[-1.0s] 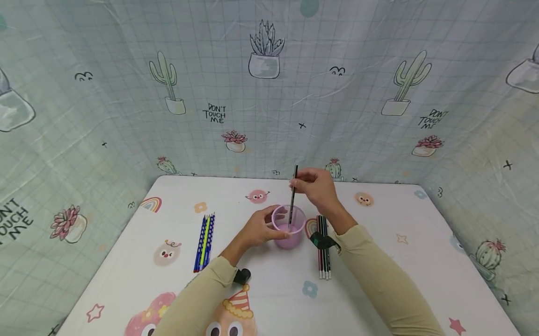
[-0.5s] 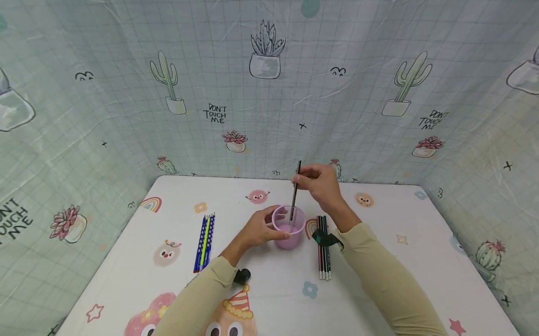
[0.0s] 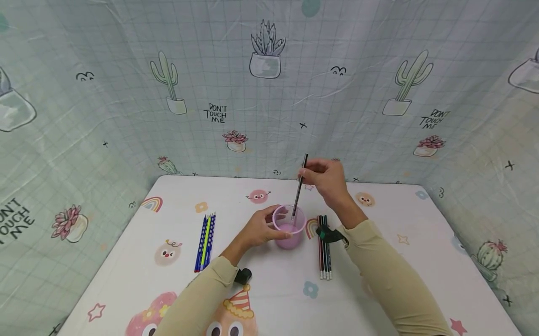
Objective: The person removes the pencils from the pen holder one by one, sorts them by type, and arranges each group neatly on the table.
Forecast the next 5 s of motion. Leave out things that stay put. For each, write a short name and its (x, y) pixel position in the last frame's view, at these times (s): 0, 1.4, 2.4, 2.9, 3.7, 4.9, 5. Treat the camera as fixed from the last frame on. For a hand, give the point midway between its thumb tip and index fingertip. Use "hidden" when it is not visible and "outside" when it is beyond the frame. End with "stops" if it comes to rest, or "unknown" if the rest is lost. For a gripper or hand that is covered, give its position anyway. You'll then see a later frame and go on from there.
black pencil with eraser: (300, 187) (324, 193) (334, 212) (335, 220) (334, 235) (333, 246) (333, 246)
right hand: (299, 169) (321, 173) (330, 189) (330, 197) (330, 210) (328, 225) (328, 225)

